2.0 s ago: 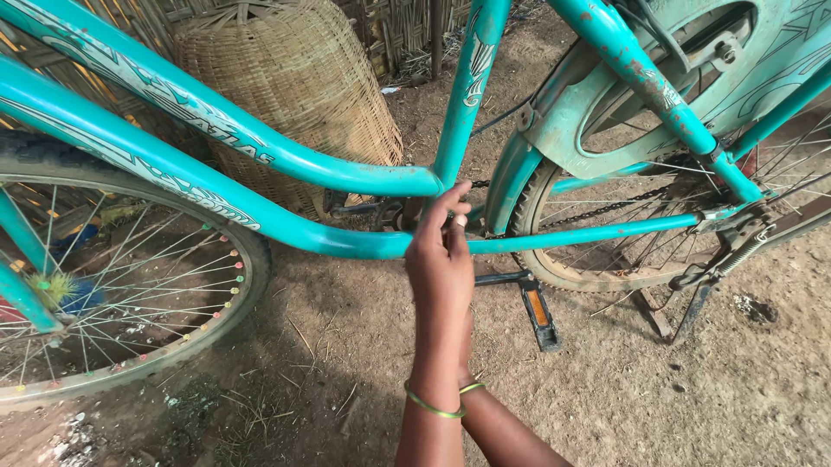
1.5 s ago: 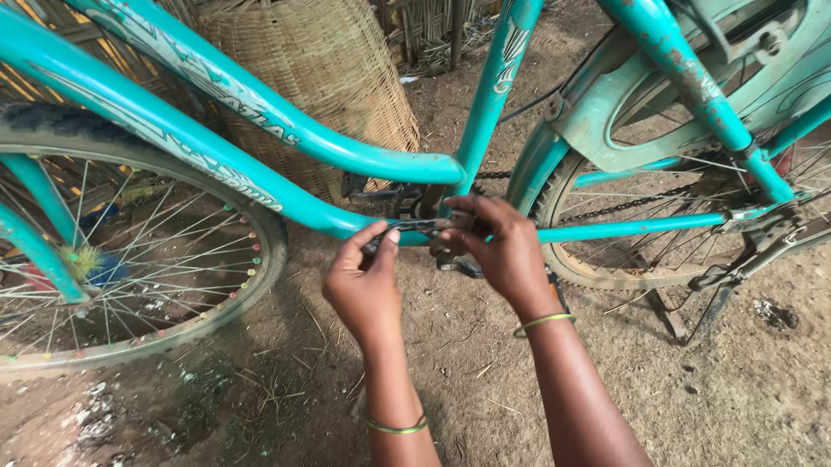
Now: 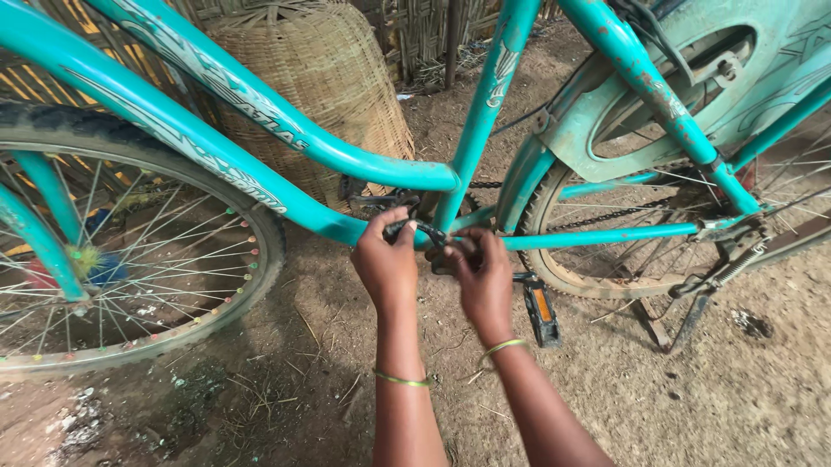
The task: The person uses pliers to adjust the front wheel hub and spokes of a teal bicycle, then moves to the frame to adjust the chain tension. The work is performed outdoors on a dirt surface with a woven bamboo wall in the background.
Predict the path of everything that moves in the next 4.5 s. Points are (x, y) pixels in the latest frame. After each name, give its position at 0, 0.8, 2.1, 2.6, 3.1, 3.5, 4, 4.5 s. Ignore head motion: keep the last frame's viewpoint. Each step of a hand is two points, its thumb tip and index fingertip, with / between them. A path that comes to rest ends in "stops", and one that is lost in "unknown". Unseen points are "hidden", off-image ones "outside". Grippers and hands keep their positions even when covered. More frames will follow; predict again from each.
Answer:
rusty pliers with dark handles: (418, 230) (426, 229) (413, 334) (454, 325) (466, 250) (458, 257) (478, 232) (462, 254)
left hand: (413, 225)/(403, 211) (421, 241)/(393, 211) (428, 287)/(441, 295) (462, 297)/(474, 286) (466, 256)/(456, 224) (466, 249)/(454, 211) (457, 239)/(446, 208) (454, 248)/(446, 223)
right hand: (447, 251)/(463, 234) (443, 242)/(463, 217) (424, 245)/(414, 229) (470, 220)/(463, 239) (537, 182)/(524, 214) (469, 280)/(471, 262) (489, 254)/(493, 239) (459, 282)/(474, 293)

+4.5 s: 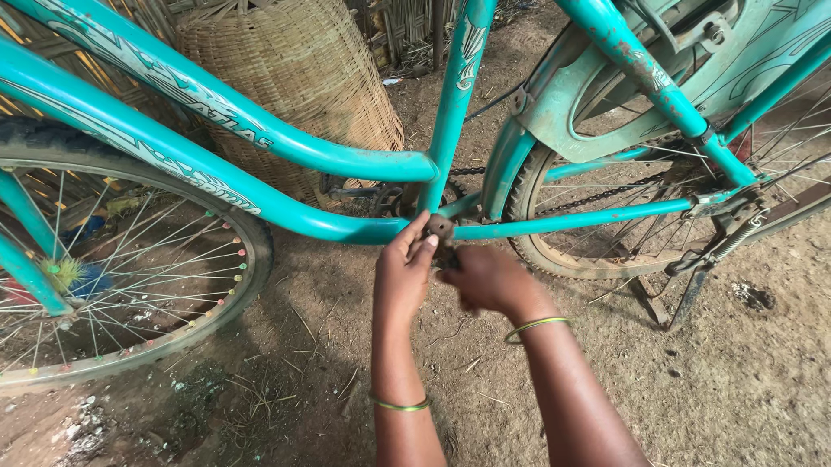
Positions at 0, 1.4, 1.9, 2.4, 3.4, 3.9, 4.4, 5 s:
rusty pliers with dark handles: (444, 244) (428, 249) (450, 229) (446, 231) (449, 253) (454, 227) (441, 235) (434, 249)
left hand: (435, 238)/(427, 212) (391, 255)/(388, 256) (432, 236)/(423, 213) (420, 236)/(422, 221) (418, 242)/(410, 224) (416, 236)/(404, 217) (434, 271)/(417, 256) (439, 278)/(433, 252)
right hand: (441, 274)/(458, 284) (409, 242)/(399, 246) (451, 253)/(455, 258) (450, 251)/(462, 238) (432, 228)/(420, 230) (441, 244)/(450, 244) (440, 247)/(442, 252) (423, 221)/(432, 239)

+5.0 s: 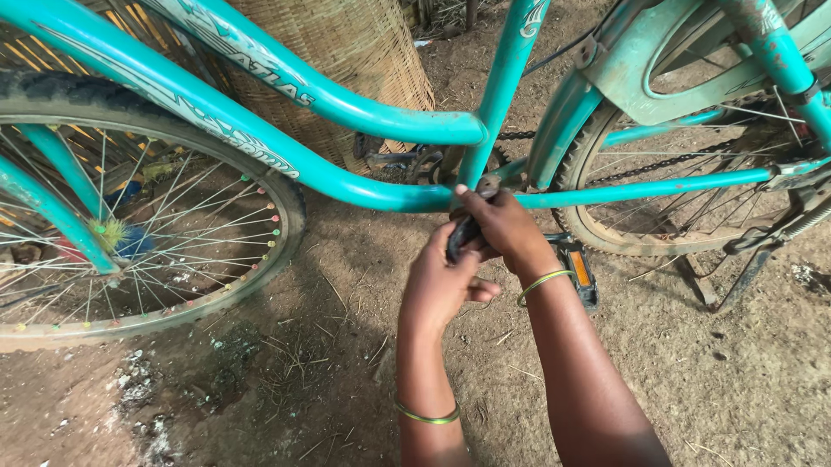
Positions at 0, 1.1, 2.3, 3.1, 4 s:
rusty pliers with dark handles: (470, 221) (447, 188) (429, 193) (437, 193) (442, 178)
left hand: (476, 253)/(469, 224) (431, 164)/(410, 150) (401, 187)/(399, 179) (419, 201)/(405, 188) (431, 161)/(414, 148)
right hand: (460, 190)/(468, 210) (456, 224)/(477, 203) (457, 209)/(462, 184) (475, 204)/(471, 172) (471, 216)/(473, 182)

